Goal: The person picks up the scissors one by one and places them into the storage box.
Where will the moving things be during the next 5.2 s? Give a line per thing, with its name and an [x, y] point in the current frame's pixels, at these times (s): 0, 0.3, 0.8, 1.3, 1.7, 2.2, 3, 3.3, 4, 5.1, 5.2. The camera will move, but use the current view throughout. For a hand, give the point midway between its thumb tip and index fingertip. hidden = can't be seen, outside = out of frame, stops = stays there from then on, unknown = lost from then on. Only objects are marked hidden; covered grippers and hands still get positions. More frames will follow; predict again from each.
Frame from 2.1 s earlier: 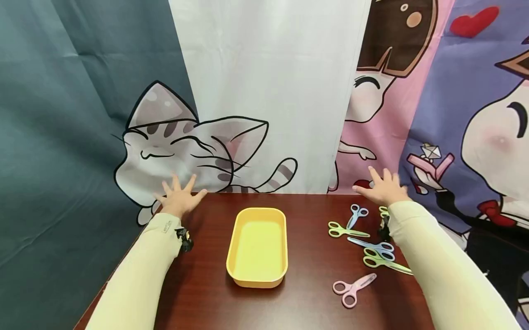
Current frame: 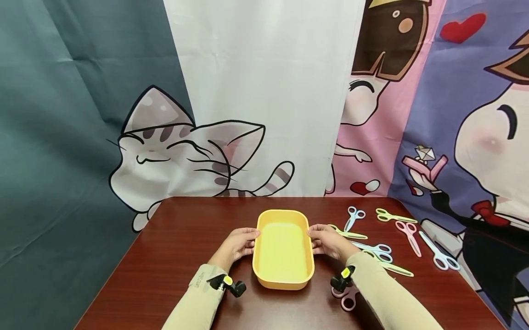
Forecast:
light blue scissors: [353, 218] [353, 218] [353, 218] [353, 218] [350, 221] [351, 223] [333, 211] [312, 209] [280, 222] [281, 233] [280, 232]
right hand: [306, 234] [307, 234] [315, 232] [349, 215] [351, 220] [353, 225] [336, 214] [315, 213] [281, 225] [280, 236] [280, 236]

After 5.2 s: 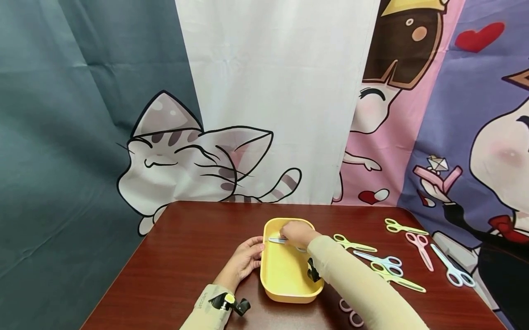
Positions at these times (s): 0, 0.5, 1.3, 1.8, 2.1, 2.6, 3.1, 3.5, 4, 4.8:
light blue scissors: [287, 241] [287, 242] [286, 245] [286, 247] [288, 254] stops
light green scissors: [350, 245] [350, 245] [350, 245] [350, 245] [350, 245] [350, 245] [350, 245] [347, 251] [347, 248] [322, 225]
right hand: [286, 244] [289, 246] [288, 246] [289, 246] [292, 235] [330, 225] [350, 244] [353, 247] [354, 243] [324, 225]

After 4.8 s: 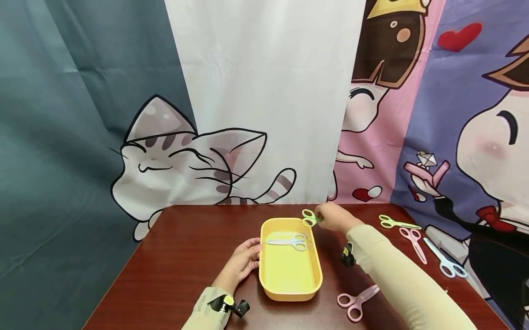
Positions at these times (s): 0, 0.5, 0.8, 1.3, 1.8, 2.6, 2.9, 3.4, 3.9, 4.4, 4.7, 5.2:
light green scissors: [317, 219] [292, 226] [285, 236] [283, 251] stops
right hand: [320, 223] [294, 228] [287, 236] [288, 248] [288, 252] [286, 254] [287, 254] [287, 254] [289, 247] [323, 229] [353, 237] [378, 257]

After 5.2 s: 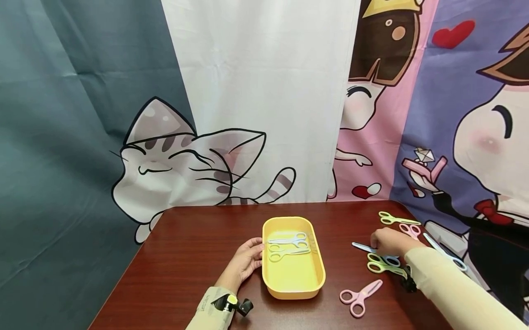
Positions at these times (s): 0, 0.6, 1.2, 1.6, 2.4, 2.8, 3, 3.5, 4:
light blue scissors: [378, 252] [374, 251] [352, 232] [320, 233] [293, 261] stops
right hand: [379, 253] [381, 252] [355, 234] [322, 235] [295, 261] [296, 267] [295, 266] stops

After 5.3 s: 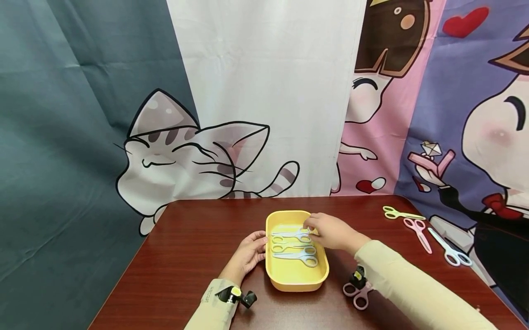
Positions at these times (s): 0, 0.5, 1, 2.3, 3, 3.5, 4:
pink scissors: [362, 291] [362, 291] [363, 289] [301, 253] [291, 270] stops
right hand: [308, 236] [351, 264] [368, 290] [308, 256] [297, 272] stops

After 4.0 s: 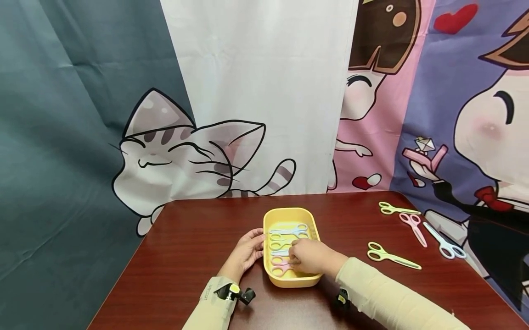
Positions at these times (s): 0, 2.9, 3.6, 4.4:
light blue scissors: [444, 244] [433, 240] [434, 240] [434, 233]
right hand: [293, 266] [438, 245] [438, 246] [432, 238]

